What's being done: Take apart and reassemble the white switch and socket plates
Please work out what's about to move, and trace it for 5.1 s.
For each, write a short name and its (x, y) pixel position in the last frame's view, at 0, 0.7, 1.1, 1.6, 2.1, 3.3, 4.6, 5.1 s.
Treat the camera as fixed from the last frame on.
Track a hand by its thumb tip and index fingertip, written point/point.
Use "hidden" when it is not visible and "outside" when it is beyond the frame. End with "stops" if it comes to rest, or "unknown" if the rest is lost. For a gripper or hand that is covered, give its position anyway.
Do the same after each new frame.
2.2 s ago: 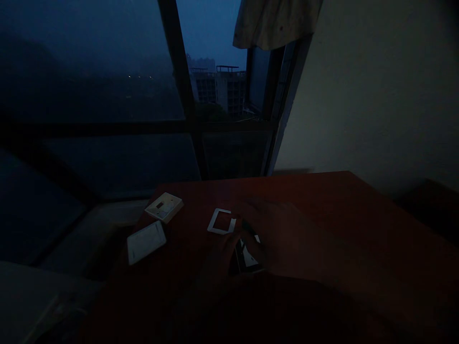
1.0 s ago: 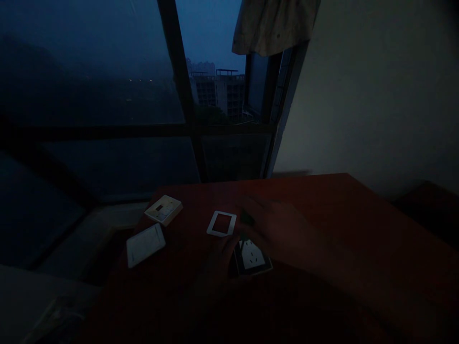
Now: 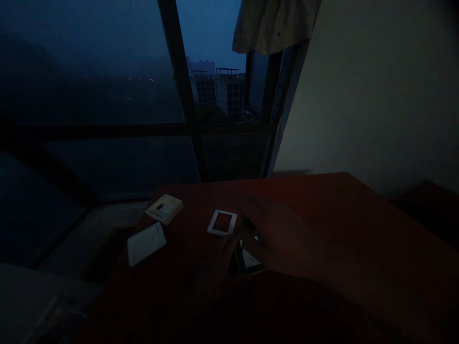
left hand: (252, 274)/(245, 237) (252, 275)/(245, 237) (251, 275)/(244, 238) (250, 275)/(243, 236) (248, 274)/(241, 235) (250, 277)/(242, 237) (251, 276)/(244, 240) (239, 255)/(238, 244)
right hand: (243, 231)/(234, 213) (244, 227)/(243, 216) (244, 229)/(242, 221) (243, 227)/(236, 212) (239, 220)/(237, 206) (245, 231)/(226, 207) (241, 237)/(225, 212) (240, 243)/(226, 227)

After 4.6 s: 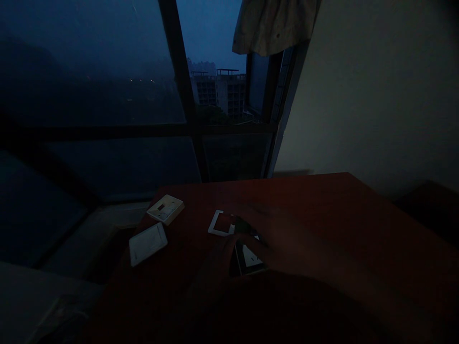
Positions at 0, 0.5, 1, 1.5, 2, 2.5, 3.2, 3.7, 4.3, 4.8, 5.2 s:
green-handled screwdriver: (242, 230) (242, 235) (250, 233) (271, 218) (273, 222) (273, 224) (277, 220) (280, 220) (280, 217) (264, 224) (262, 227)
white socket cover frame: (222, 224) (222, 224) (222, 224) (224, 224) (229, 218) (242, 217) (242, 211) (257, 229) (264, 247) (259, 251) (258, 252)
left hand: (252, 277)/(245, 240) (241, 255)/(240, 244) unknown
right hand: (243, 237)/(227, 212) (241, 244)/(228, 228) (239, 234)/(247, 220) (286, 217)/(287, 216) (282, 228)/(275, 228) (280, 231)/(274, 228) (279, 233)/(276, 227) (274, 231)/(274, 242) (272, 228)/(271, 232) (261, 236)/(260, 233) (262, 238)/(259, 235)

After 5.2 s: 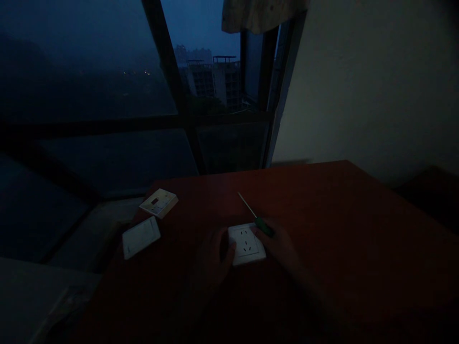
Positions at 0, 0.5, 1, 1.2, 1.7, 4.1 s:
green-handled screwdriver: (257, 218) (256, 218) (264, 223) (271, 225) (298, 206) (255, 211)
five-hole socket with base: (247, 244) (246, 241) (243, 248) (246, 243) (272, 209) (296, 203)
white socket cover frame: (247, 243) (246, 241) (243, 248) (246, 242) (273, 208) (297, 201)
white open mounting box: (158, 203) (158, 203) (158, 203) (158, 203) (158, 203) (198, 201)
left hand: (232, 242)/(230, 231) (249, 261)/(247, 226) (242, 273)/(241, 231) (246, 265)/(245, 225) (278, 225)/(266, 196) (202, 209)/(195, 191)
right hand: (256, 228)/(254, 226) (257, 225)/(255, 224) (264, 232)/(262, 229) (271, 234)/(267, 230) (297, 213)/(294, 211) (256, 220)/(254, 214)

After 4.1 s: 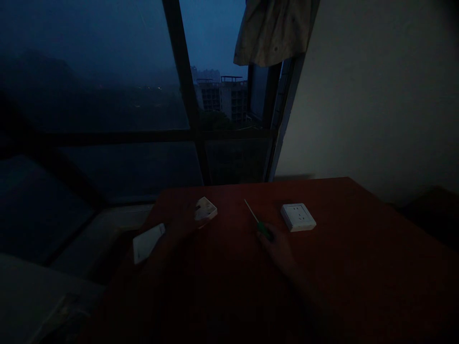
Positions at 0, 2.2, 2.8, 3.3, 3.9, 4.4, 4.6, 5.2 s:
green-handled screwdriver: (259, 224) (265, 225) (263, 293) (262, 292) (258, 290) (257, 293) stops
white open mounting box: (204, 211) (250, 245) stops
dark switch body: (149, 245) (182, 246) (220, 256) (220, 256) (221, 256) (227, 263) (228, 267) (228, 267)
white switch cover frame: (149, 244) (183, 244) (220, 254) (220, 254) (221, 254) (224, 255) (213, 235) (221, 231)
white switch rocker: (154, 240) (187, 241) (224, 253) (224, 253) (225, 253) (230, 258) (232, 262) (232, 262)
white switch rocker: (144, 247) (178, 248) (218, 260) (217, 260) (217, 260) (221, 265) (223, 269) (223, 269)
left hand: (207, 219)/(202, 201) (186, 255)/(182, 223) (223, 270)/(220, 236) (221, 268)/(222, 237) (223, 267)/(220, 237) (231, 273)/(225, 236) (217, 245)/(213, 219) (227, 240)/(225, 220)
right hand: (260, 233)/(257, 227) (264, 232)/(262, 227) (279, 310)/(268, 292) (276, 310)/(266, 293) (268, 304)/(258, 296) (264, 300)/(255, 298) (265, 305)/(258, 299) (269, 308)/(261, 302)

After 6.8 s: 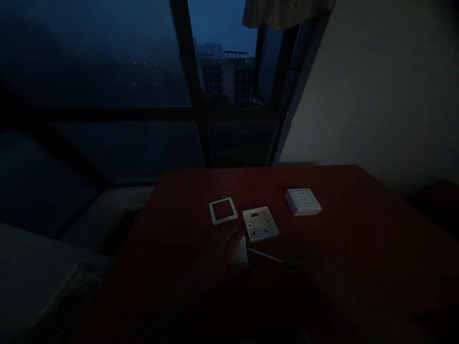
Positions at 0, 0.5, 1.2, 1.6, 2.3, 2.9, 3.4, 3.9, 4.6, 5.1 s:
green-handled screwdriver: (282, 262) (274, 231) (286, 263) (280, 269) (273, 262) (268, 250) (268, 254) (269, 260) (272, 267) (285, 249)
white switch rocker: (242, 250) (242, 250) (238, 239) (226, 213) (230, 218) stops
white switch rocker: (234, 255) hidden hidden (228, 250) (228, 251) (230, 251) (228, 250) (227, 249) (216, 216) (218, 208)
left hand: (245, 269)/(247, 233) (246, 269)/(247, 234) (243, 251)/(241, 221) (235, 218)/(227, 201) (233, 268)/(234, 232) (232, 265)/(234, 235) (233, 264)/(233, 234) (230, 262)/(230, 233) (220, 224)/(222, 204) (225, 234)/(230, 215)
right hand: (299, 277)/(286, 274) (280, 232)/(278, 237) (294, 267)/(286, 269) (289, 273)/(280, 278) (285, 267)/(274, 265) (276, 253)/(273, 255) (274, 255)/(270, 267) (272, 257)/(284, 277) (281, 265)/(280, 283) (292, 251)/(285, 256)

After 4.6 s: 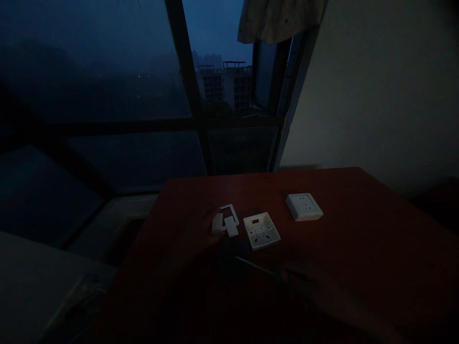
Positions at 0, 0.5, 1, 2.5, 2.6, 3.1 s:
green-handled screwdriver: (275, 274) (287, 255) (281, 221) (276, 232) stops
white open mounting box: (261, 230) (261, 230) (261, 230) (262, 250) stops
dark switch body: (233, 257) (233, 257) (234, 259) (259, 247) stops
left hand: (221, 232)/(223, 211) (227, 241)/(231, 222) (232, 283)/(237, 241) (261, 267)/(260, 232) stops
right hand: (283, 273)/(283, 291) (293, 258)/(288, 263) (281, 228)/(280, 227) (275, 242)/(269, 244) stops

